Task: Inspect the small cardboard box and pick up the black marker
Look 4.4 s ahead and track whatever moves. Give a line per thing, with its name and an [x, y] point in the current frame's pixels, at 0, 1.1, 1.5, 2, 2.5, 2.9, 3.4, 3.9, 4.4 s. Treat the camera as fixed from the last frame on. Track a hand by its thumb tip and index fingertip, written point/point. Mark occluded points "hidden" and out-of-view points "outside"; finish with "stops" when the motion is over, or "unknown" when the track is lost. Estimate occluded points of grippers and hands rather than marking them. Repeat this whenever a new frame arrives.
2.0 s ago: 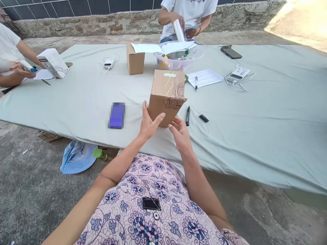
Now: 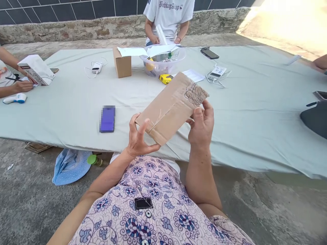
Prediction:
small cardboard box with scribbles: [171, 108] [163, 105] [170, 114] [173, 117] [168, 100] [165, 98] [153, 96] [162, 96] [162, 97]
left hand: [160, 142]/[148, 120] [139, 119]/[133, 112] [136, 117]/[141, 117] [133, 115]/[144, 118] [129, 117]/[144, 118] [130, 119]/[147, 119] [136, 118]/[140, 116] [150, 125]/[142, 117] [147, 126]/[139, 112]
right hand: [195, 107]/[198, 99] [160, 128]/[181, 106] [178, 123]/[201, 105] [201, 118]/[212, 109] [171, 130]/[176, 107] [162, 139]/[173, 108] [177, 122]/[177, 113] [174, 124]/[178, 110] [178, 125]/[176, 111]

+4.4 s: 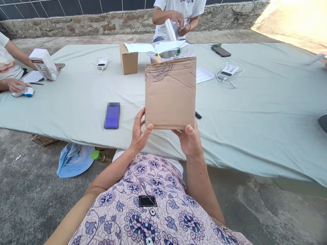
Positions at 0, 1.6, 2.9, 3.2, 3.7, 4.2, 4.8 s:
small cardboard box with scribbles: [171, 95] [164, 114] [162, 112] [163, 113] [163, 112] [164, 115] [162, 118]
left hand: [153, 123]/[145, 109] [145, 116]/[142, 109] [160, 127]/[147, 111] [161, 126]/[148, 111] [161, 127]/[148, 111] [144, 115]/[150, 110] [149, 113]/[143, 104]
right hand: [185, 124]/[184, 110] [173, 124]/[187, 109] [163, 123]/[162, 114] [161, 123]/[162, 114] [161, 124]/[161, 114] [181, 121]/[187, 106] [177, 124]/[181, 111]

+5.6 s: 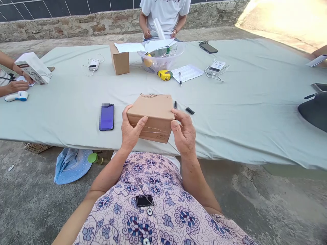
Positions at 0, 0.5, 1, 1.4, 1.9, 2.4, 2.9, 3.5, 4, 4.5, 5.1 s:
small cardboard box with scribbles: [152, 117] [153, 117] [159, 116] [161, 112] [166, 112] [158, 95] [149, 96] [156, 101] [157, 98] [152, 105] [152, 109]
left hand: [146, 116]/[133, 105] [144, 115]/[136, 105] [141, 116]/[138, 103] [142, 119]/[136, 102] [148, 124]/[139, 103] [144, 125]/[149, 111] [143, 125]/[150, 114] [148, 126]/[155, 121] [155, 130]/[152, 128] [149, 127]/[144, 112] [145, 124]/[141, 106]
right hand: [171, 121]/[169, 111] [169, 120]/[172, 112] [183, 117]/[181, 103] [183, 117]/[181, 103] [185, 117]/[187, 105] [175, 121]/[181, 106] [171, 120]/[171, 112] [170, 124]/[166, 120] [169, 129]/[171, 119] [163, 125]/[165, 117] [163, 125]/[164, 119]

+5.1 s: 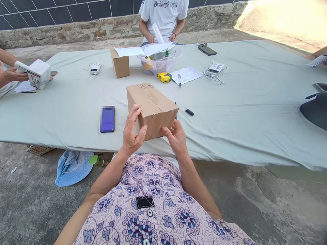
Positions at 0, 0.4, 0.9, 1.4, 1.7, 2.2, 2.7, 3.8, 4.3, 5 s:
left hand: [145, 126]/[141, 108] [144, 123]/[144, 109] [145, 117]/[143, 102] [138, 106]/[141, 98] [143, 105]/[148, 99] [150, 107]/[152, 103] [153, 100]/[146, 91] [148, 109]/[141, 100] [149, 110]/[140, 103] [141, 104]/[132, 100]
right hand: [163, 126]/[164, 120] [158, 128]/[159, 121] [155, 127]/[156, 121] [160, 126]/[158, 121] [180, 108]/[183, 99] [165, 104]/[164, 99] [171, 101]/[168, 99] [167, 111]/[168, 105] [163, 112]/[167, 105] [173, 118]/[170, 116]

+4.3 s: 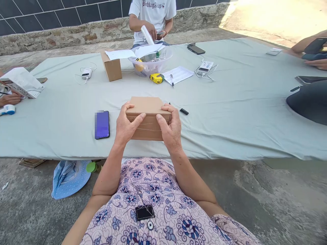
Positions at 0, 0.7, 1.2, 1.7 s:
small cardboard box with scribbles: [148, 118] [141, 114] stops
black marker: hidden [169, 111] [194, 112] [178, 125]
left hand: [143, 114]/[134, 107] [134, 109]/[125, 105] stops
right hand: [157, 115]/[160, 109] [168, 119]/[166, 118] [198, 117]/[201, 117] [181, 126]/[180, 126]

